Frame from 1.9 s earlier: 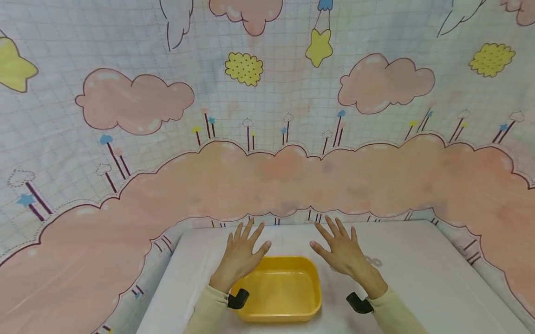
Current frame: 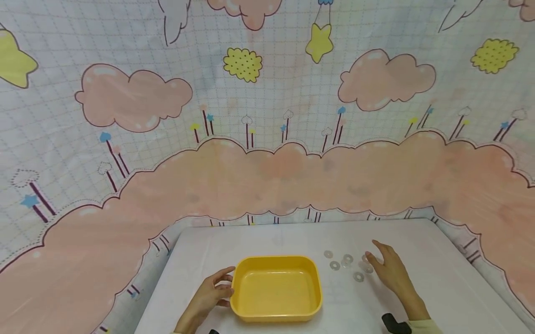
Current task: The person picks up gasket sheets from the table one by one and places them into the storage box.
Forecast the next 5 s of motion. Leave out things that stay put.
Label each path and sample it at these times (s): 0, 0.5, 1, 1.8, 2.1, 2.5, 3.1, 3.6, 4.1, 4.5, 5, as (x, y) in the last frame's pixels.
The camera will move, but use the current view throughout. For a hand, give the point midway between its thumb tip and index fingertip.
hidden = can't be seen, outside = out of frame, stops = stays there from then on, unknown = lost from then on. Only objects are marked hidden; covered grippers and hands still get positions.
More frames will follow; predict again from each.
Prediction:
yellow plastic storage box: (276, 289) (280, 284) (285, 275) stops
round metal washer: (369, 269) (369, 269) (369, 269) (369, 267) (370, 267) (372, 266) (370, 257) (357, 248) (337, 242) (326, 239) (301, 244)
left hand: (229, 279) (235, 275) (240, 267) stops
right hand: (364, 247) (367, 257) (367, 263) (363, 267) (364, 266) (369, 265) (367, 255) (353, 244) (335, 240) (322, 237) (298, 242)

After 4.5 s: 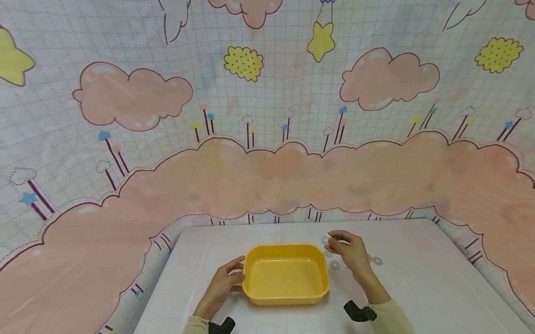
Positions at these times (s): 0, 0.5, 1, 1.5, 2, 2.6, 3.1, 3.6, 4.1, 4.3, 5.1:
round metal washer: (326, 239) (302, 243) (284, 251) (272, 254) (264, 260) (263, 266) stops
right hand: (323, 237) (298, 242) (281, 248) (269, 252) (261, 258) (260, 263) (265, 258) (279, 250) (299, 245) (309, 244) (348, 247)

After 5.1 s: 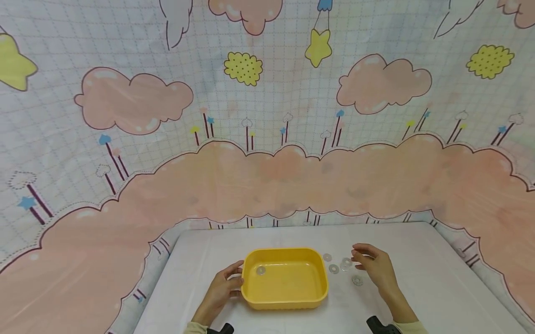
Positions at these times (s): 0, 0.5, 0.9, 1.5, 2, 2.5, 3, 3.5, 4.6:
round metal washer: (375, 263) (375, 263) (375, 263) (375, 263) (375, 263) (377, 266) (379, 265) (382, 266) (374, 250)
right hand: (346, 248) (364, 249) (373, 252) (375, 257) (372, 258) (373, 264) (373, 265) (379, 263) (372, 248)

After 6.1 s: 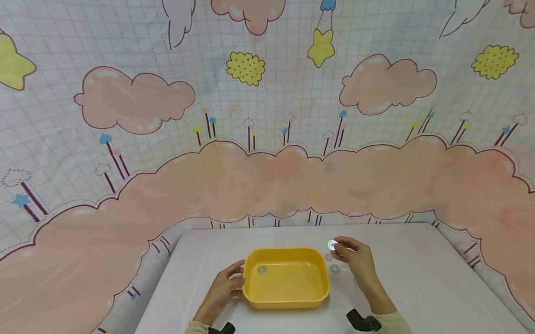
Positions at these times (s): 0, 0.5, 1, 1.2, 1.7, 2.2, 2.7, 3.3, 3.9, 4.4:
round metal washer: (333, 245) (317, 247) (303, 249) (298, 251) (286, 252) (279, 260) (276, 264) stops
right hand: (330, 242) (314, 245) (300, 247) (295, 248) (284, 250) (276, 257) (273, 261) (272, 265) (275, 263) (282, 249)

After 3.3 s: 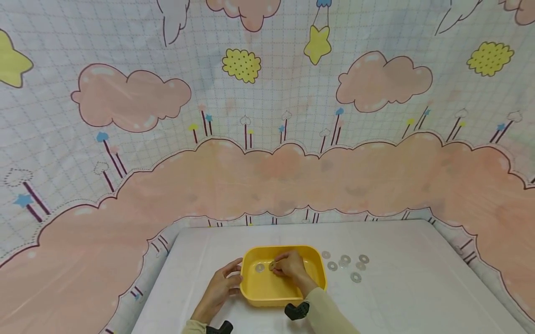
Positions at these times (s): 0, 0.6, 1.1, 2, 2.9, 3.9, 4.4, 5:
right hand: (269, 263) (272, 261) (279, 248) (325, 237) (358, 243) (368, 253) (363, 255) (361, 259)

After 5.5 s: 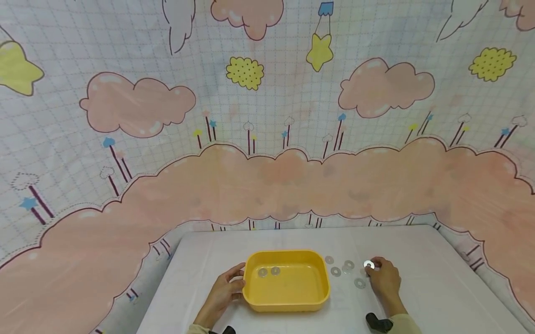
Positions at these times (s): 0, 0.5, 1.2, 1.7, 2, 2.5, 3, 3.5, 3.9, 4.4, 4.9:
round metal washer: (369, 264) (369, 265) (378, 263) (372, 255) (369, 252) (359, 251) (344, 247) (329, 248) (313, 252) (299, 254) (287, 261)
right hand: (364, 264) (367, 262) (376, 261) (371, 254) (368, 250) (357, 248) (342, 244) (327, 245) (311, 249) (297, 251) (284, 258)

